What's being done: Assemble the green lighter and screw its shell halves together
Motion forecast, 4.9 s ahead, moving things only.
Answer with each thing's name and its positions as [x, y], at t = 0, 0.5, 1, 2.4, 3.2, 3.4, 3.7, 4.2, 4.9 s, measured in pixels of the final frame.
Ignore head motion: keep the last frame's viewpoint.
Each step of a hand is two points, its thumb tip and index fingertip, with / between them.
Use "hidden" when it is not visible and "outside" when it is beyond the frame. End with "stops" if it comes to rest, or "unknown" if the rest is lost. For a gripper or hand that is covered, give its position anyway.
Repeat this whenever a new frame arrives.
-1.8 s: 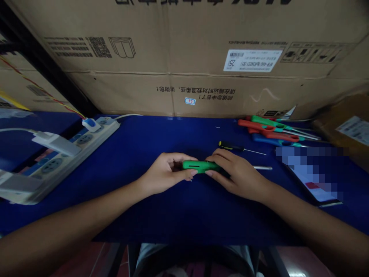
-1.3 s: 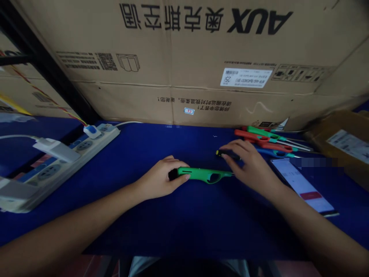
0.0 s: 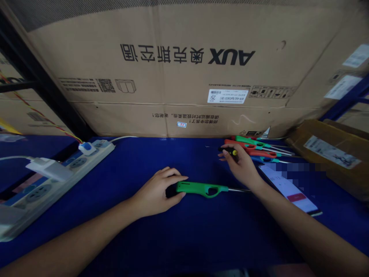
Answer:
black and yellow screwdriver: [228, 152] [236, 147] [218, 155] [201, 177] [201, 180] stops
tiny silver screw: hidden [205, 148] [183, 175] [171, 168] stops
left hand: [184, 193]/[191, 180] [192, 202]/[197, 186] [185, 179]/[185, 167] [168, 170]/[170, 162] [167, 170]/[169, 161] [167, 170]/[169, 161] [168, 170]/[170, 161] [167, 170]/[169, 160] [166, 169]/[167, 159]
right hand: [223, 150]/[223, 148] [240, 143]/[239, 140] [229, 141]/[225, 146] [207, 178]/[200, 174] [204, 188]/[197, 180] [203, 188]/[197, 180] [202, 189]/[196, 180] [201, 190]/[195, 180] [200, 187]/[196, 177]

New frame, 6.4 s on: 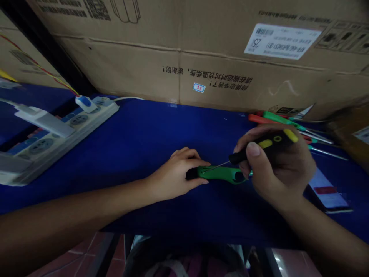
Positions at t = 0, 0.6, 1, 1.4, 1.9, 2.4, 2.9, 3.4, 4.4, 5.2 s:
black and yellow screwdriver: [251, 152] [244, 153] [244, 149] [239, 146] [240, 148] [235, 145] [238, 146] [237, 148] [239, 148] [236, 149]
right hand: [246, 145]/[251, 134] [234, 151]/[243, 137] [232, 154]/[245, 124] [244, 155]/[245, 112] [232, 158]/[250, 118] [242, 153]/[257, 105] [230, 158]/[245, 112] [242, 156]/[238, 111] [235, 157]/[238, 115] [240, 154]/[234, 110]

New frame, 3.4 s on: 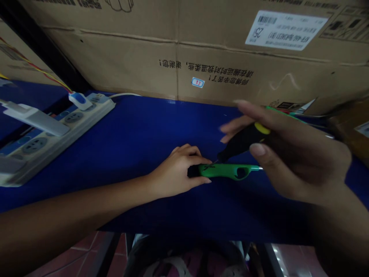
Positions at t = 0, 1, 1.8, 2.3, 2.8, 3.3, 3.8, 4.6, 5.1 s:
right hand: [243, 152]/[239, 105] [236, 154]/[239, 109] [240, 151]/[235, 104] [235, 149]/[234, 104] [239, 149]/[229, 122] [248, 153]/[228, 118] [232, 157]/[224, 119] [235, 153]/[230, 120] [234, 156]/[228, 127]

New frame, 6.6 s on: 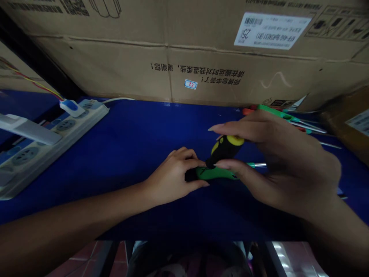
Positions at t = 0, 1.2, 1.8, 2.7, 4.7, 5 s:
green utility lighter: [224, 173] [226, 176] [225, 172] [206, 151] [208, 155] [208, 155]
black and yellow screwdriver: [223, 151] [221, 152] [325, 104] [287, 112] [273, 128] [267, 135]
red utility lighter: hidden hidden hidden [275, 100] [200, 139] [200, 140]
blue utility lighter: hidden hidden [272, 130] [272, 130] [265, 130] [255, 135]
left hand: [209, 184]/[209, 167] [207, 182]/[207, 170] [201, 178]/[204, 166] [185, 154]/[187, 145] [183, 141]/[185, 130] [184, 141]/[189, 137]
right hand: [223, 159]/[215, 126] [220, 168]/[220, 133] [303, 103]/[292, 101] [281, 112]/[273, 93] [273, 135]/[266, 126] unknown

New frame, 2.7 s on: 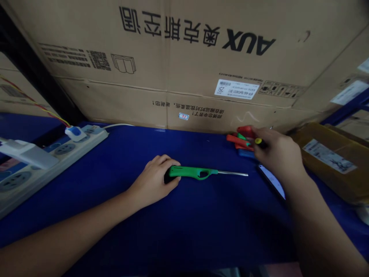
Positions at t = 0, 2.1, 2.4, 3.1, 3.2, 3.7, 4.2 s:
black and yellow screwdriver: [256, 142] [252, 152] [247, 159] [226, 188] [226, 188] [254, 148] [249, 145]
red utility lighter: [248, 132] [192, 162] [192, 163] [194, 162] stops
blue utility lighter: [250, 155] [246, 154] [238, 159] [206, 175] [205, 175] [197, 168] [196, 169]
left hand: [178, 176]/[180, 168] [177, 165]/[179, 154] [178, 164]/[182, 161] [194, 187]/[197, 169] [193, 185]/[197, 168] [180, 174]/[180, 166] [182, 174]/[184, 161]
right hand: [252, 141]/[244, 128] [253, 158]/[247, 151] unknown

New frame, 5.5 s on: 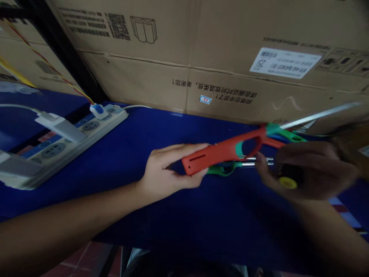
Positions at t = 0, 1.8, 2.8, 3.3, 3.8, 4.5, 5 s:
black and yellow screwdriver: hidden hidden [263, 131] [262, 132] [263, 132] [260, 154] [258, 157]
red utility lighter: [234, 149] [218, 166] [216, 167] [220, 173] [220, 174] [235, 194] [235, 194]
tiny silver screw: hidden hidden hidden hidden [234, 127] [208, 164] [209, 169]
left hand: [206, 168]/[209, 145] [202, 171]/[206, 161] [199, 173]/[205, 165] [202, 180]/[209, 169] [202, 182]/[209, 169] [210, 176]/[212, 162] [208, 172]/[211, 170]

